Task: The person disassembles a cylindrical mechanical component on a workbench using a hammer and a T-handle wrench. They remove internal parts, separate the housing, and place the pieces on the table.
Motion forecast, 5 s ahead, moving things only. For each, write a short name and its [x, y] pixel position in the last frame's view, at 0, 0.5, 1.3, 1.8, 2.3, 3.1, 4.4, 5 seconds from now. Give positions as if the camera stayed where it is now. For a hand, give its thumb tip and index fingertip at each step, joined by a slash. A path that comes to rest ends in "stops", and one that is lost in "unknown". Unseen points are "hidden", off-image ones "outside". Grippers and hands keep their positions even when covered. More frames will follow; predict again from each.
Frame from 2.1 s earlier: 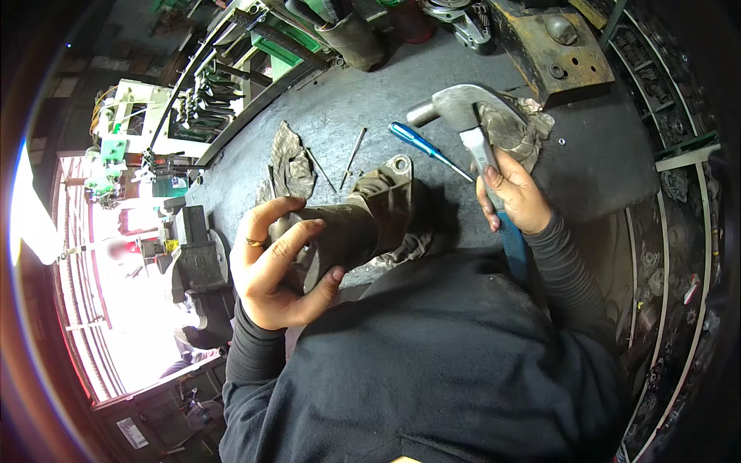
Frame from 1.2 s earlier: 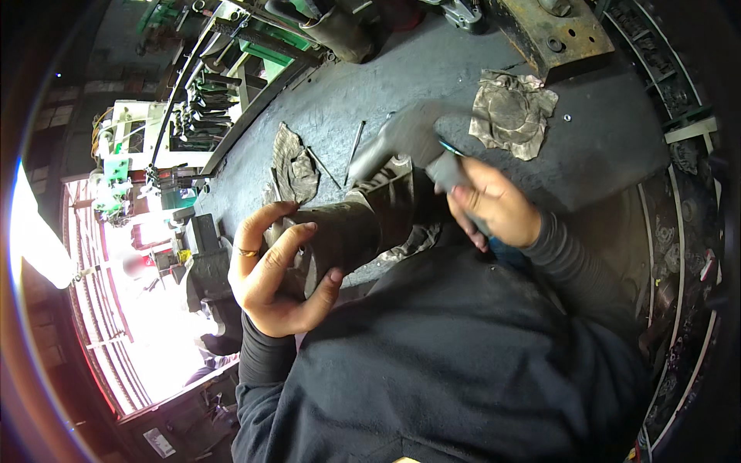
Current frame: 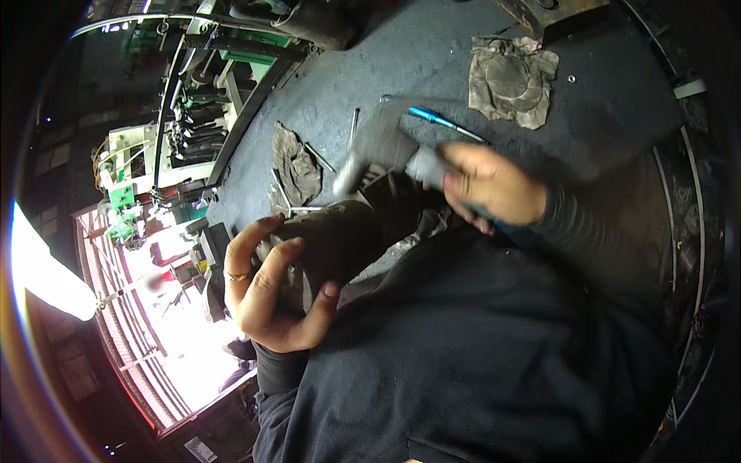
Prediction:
claw hammer with blue grip: [435, 171] [429, 183] [434, 173] [480, 139] [494, 114] [498, 89] [388, 145] [388, 145]
cylindrical starter motor body with armature: [336, 243] [333, 250] [331, 244] [333, 248] [285, 277] [200, 243] [310, 266] [315, 261]
round metal motor end cap: [280, 266] [277, 275] [275, 280] [276, 281] [218, 300] [190, 283] [292, 271] [297, 264]
left hand: [328, 287]/[293, 241] [324, 291]/[291, 246] [327, 302]/[297, 263] [324, 300]/[288, 254] [256, 334]/[199, 267] [172, 290]/[171, 263] [283, 266]/[282, 253] [291, 257]/[292, 246]
right hand: [439, 177]/[438, 193] [432, 184]/[431, 198] [434, 183]/[428, 196] [478, 136]/[459, 153] [470, 112]/[470, 91] [487, 93]/[487, 75] [337, 276]/[333, 246] [335, 271]/[341, 251]

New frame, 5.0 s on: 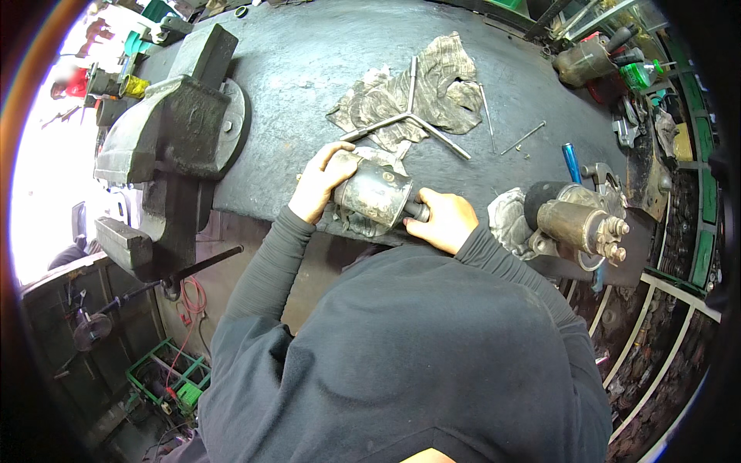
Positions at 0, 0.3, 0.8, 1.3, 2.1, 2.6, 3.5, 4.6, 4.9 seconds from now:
claw hammer with blue grip: [609, 204] [609, 204] [609, 204] [609, 204] [609, 204] [602, 200] [631, 332] [450, 229] [449, 218]
cylindrical starter motor body with armature: [380, 193] [379, 196] [378, 195] [386, 193] [355, 188] [344, 196] [353, 197] [368, 195] [361, 185]
round metal motor end cap: [344, 176] [340, 185] [342, 179] [348, 182] [316, 184] [306, 201] [314, 196] [331, 183] [322, 174]
left hand: [351, 163]/[354, 150] [349, 168]/[349, 158] [351, 166]/[350, 152] [365, 189]/[352, 153] [329, 201]/[321, 167] [321, 212]/[307, 180] [313, 188]/[310, 171] [341, 189]/[332, 162] [333, 179]/[322, 155]
right hand: [407, 223]/[418, 205] [410, 222]/[420, 206] [411, 225]/[419, 210] [408, 217]/[410, 188] [576, 281]/[571, 272] [595, 198]/[607, 189] [646, 318]/[663, 298] [425, 226]/[439, 224] [420, 222]/[434, 212]

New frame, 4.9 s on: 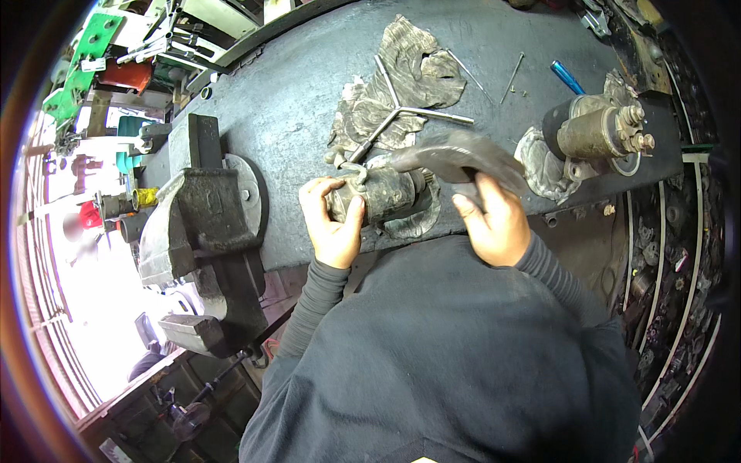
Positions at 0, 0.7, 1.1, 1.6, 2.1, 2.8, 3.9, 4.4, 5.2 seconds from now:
claw hammer with blue grip: [472, 188] [446, 189] [438, 189] [410, 198] [474, 176] [464, 170] [468, 163] stops
cylindrical starter motor body with armature: [386, 194] [378, 191] [358, 196] [354, 201] [378, 177] [355, 192] [355, 195] [349, 194] [354, 208]
round metal motor end cap: [346, 200] [341, 196] [319, 203] [320, 207] [339, 172] [315, 191] [319, 200] [312, 199] [322, 224]
left hand: [358, 201]/[338, 184] [350, 198]/[333, 177] [321, 192]/[309, 179] [318, 191]/[311, 185] [350, 175]/[332, 151] [318, 172]/[309, 162] [318, 187]/[307, 174] [310, 186]/[302, 174] [328, 224]/[310, 203]
right hand: [452, 203]/[461, 189] [436, 202]/[441, 178] [427, 200]/[428, 181] [404, 213]/[405, 201] [454, 191]/[462, 172] [447, 173]/[453, 145] [351, 221]/[336, 170] [348, 218]/[330, 167] [445, 152]/[452, 130]

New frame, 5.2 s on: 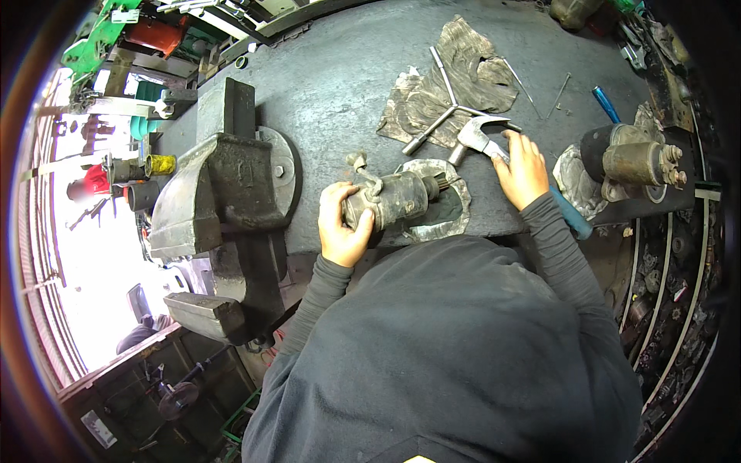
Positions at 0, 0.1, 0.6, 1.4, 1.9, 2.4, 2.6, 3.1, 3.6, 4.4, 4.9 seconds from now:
claw hammer with blue grip: [515, 171] [514, 169] [483, 177] [477, 202] [461, 192] [531, 93] [511, 83] [531, 136] stops
cylindrical starter motor body with armature: [398, 198] [401, 198] [405, 194] [386, 192] [384, 194] [408, 193] [407, 191] [407, 188] [414, 204] [422, 215] [414, 233]
round metal motor end cap: [362, 210] [365, 211] [367, 202] [348, 195] [346, 199] [377, 184] [378, 184] [388, 195] [403, 217] [411, 235] [393, 253]
left hand: [368, 211]/[353, 187] [372, 214]/[356, 189] [373, 201]/[359, 178] [344, 174]/[337, 166] [343, 176]/[341, 173] [397, 191]/[360, 169] [403, 187]/[362, 167] [417, 211]/[368, 177] [427, 235]/[386, 198] [430, 251]/[395, 218] [421, 261]/[379, 229]
right hand: [491, 155]/[500, 135] [488, 156]/[497, 140] [466, 180]/[472, 167] [441, 206]/[442, 192] [441, 196]/[451, 190] [517, 91]/[529, 70] [497, 86]/[504, 63] [426, 207]/[393, 165] [431, 213]/[403, 178] [443, 207]/[410, 191] [431, 243]/[397, 207]

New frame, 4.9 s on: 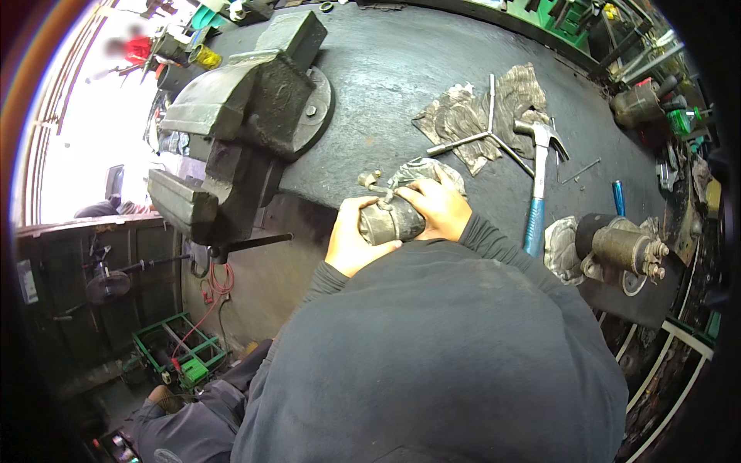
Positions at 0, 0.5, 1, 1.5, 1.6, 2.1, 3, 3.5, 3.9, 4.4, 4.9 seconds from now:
cylindrical starter motor body with armature: [402, 218] [409, 202] [395, 184] [397, 183] [398, 182] [407, 182] stops
round metal motor end cap: [375, 225] [373, 198] [364, 168] [364, 162] [365, 161] [381, 158] hidden hidden hidden hidden hidden
left hand: [396, 245]/[374, 199] [377, 223]/[384, 176] [353, 194]/[378, 162] [399, 211]/[423, 164] [401, 210]/[425, 165] [406, 212]/[429, 165] [408, 212]/[434, 168] [404, 209]/[427, 167] stops
right hand: [411, 236]/[399, 188] [429, 227]/[429, 192] [419, 212]/[431, 193] [417, 209]/[429, 194] [419, 209]/[432, 195] [425, 215]/[437, 201] [422, 211]/[438, 197] [422, 206]/[432, 203] [421, 207]/[429, 203] stops

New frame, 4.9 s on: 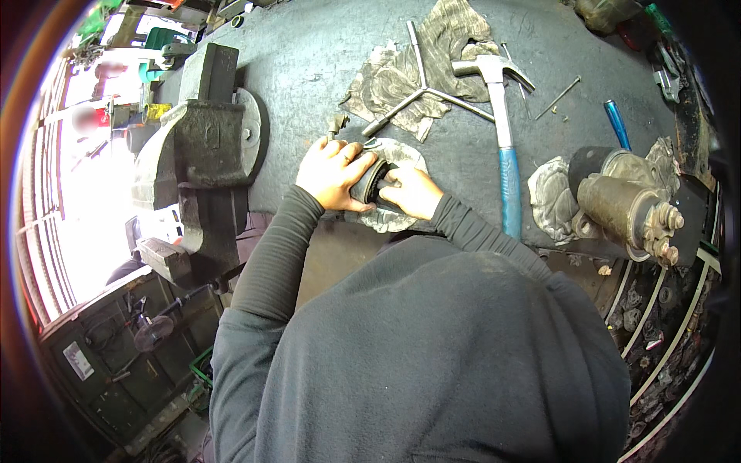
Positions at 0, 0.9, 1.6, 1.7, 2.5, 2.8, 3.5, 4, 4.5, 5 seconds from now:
cylindrical starter motor body with armature: [359, 176] [363, 167] [372, 168] [367, 168] [369, 161] [371, 193] [385, 217] [393, 199] stops
round metal motor end cap: hidden [330, 156] [338, 156] [332, 153] [356, 130] [381, 174] [412, 208] [417, 188] [417, 190] [428, 180]
left hand: [364, 204]/[371, 154] [326, 197]/[314, 188] [345, 160]/[373, 149] [339, 163]/[365, 148] [389, 169]/[352, 134] [394, 222]/[362, 164] [396, 249]/[378, 184] [407, 236]/[383, 169] stops
right hand: [379, 191]/[387, 189] [387, 191]/[391, 176] [393, 187]/[393, 194] [391, 191]/[392, 197] [453, 166]/[453, 138] [391, 209]/[380, 135] [412, 240]/[400, 172] [398, 187]/[405, 150] [405, 190]/[406, 153] [418, 179]/[416, 144]

